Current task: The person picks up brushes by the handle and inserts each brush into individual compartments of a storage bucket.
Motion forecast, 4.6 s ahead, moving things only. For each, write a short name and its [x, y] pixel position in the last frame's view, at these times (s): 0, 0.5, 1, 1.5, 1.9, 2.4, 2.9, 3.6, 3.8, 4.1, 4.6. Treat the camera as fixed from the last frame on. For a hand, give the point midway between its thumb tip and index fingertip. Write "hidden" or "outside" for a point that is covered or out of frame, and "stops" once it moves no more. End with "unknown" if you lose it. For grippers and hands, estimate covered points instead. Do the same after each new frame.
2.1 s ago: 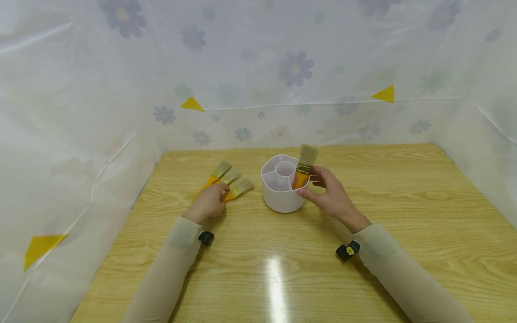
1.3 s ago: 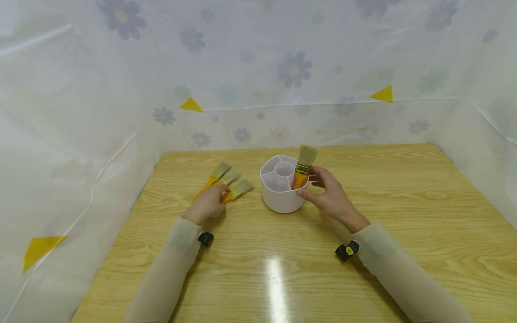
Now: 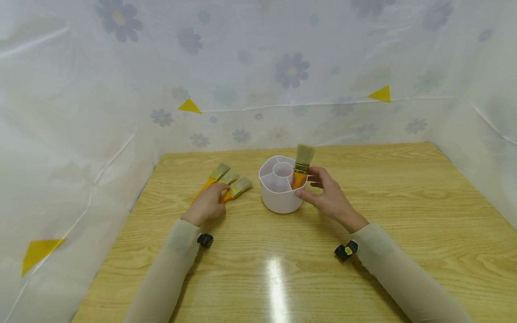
wide paintbrush with orange handle: [229, 194] [231, 191] [231, 188] [232, 188] [231, 185] [232, 180] [238, 177] [245, 177] [246, 176] [246, 175] [252, 182]
left hand: [228, 195] [231, 192] [231, 190] [231, 190] [231, 187] [233, 181] [239, 178] [246, 179] stops

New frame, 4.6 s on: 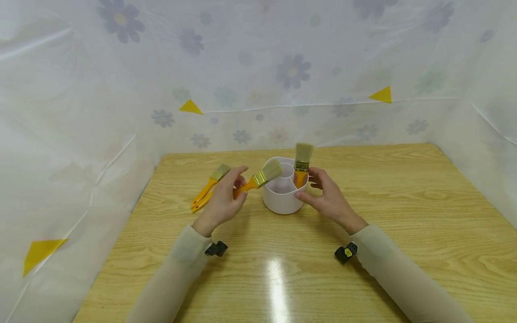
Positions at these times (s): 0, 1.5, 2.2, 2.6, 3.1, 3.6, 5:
wide paintbrush with orange handle: [253, 183] [251, 181] [250, 179] [251, 178] [255, 175] [264, 170] [274, 163]
left hand: [250, 181] [251, 182] [251, 180] [253, 180] [257, 176] [265, 172] [276, 162]

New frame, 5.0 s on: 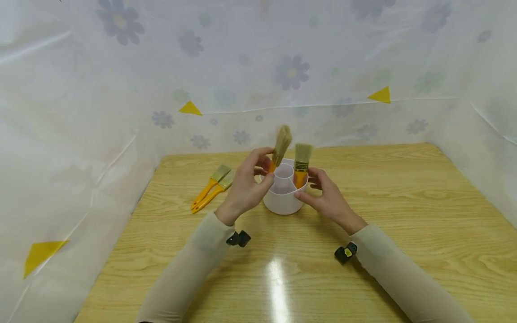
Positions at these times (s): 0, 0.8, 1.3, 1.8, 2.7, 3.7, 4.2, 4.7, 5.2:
wide paintbrush with orange handle: [274, 163] [279, 160] [281, 166] [280, 168] [281, 170] [282, 172] [279, 174] stops
left hand: [276, 162] [281, 158] [283, 165] [282, 167] [283, 166] [283, 167] [282, 167] [284, 168] [285, 172]

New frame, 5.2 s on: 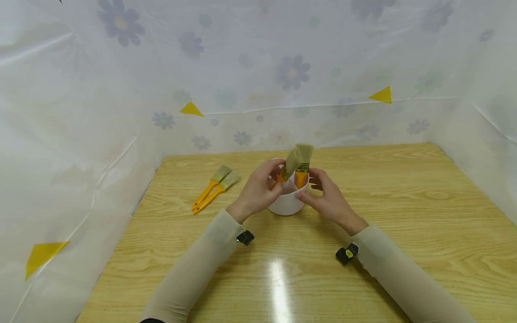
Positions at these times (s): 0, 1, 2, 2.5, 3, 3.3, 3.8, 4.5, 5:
wide paintbrush with orange handle: [283, 177] [285, 181] [288, 184] [290, 187] stops
left hand: [286, 173] [287, 178] [291, 179] [292, 181] [292, 181] [291, 181] [285, 180] [271, 186] [261, 185]

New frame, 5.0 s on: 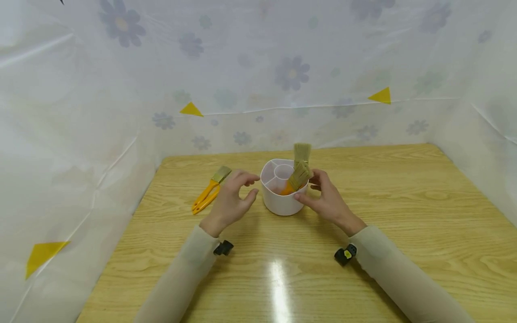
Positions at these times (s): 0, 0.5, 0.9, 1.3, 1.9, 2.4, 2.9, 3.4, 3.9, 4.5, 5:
left hand: [261, 185] [255, 185] [252, 184] [248, 184] [240, 183] [235, 185] [229, 188] [223, 189] [222, 191] stops

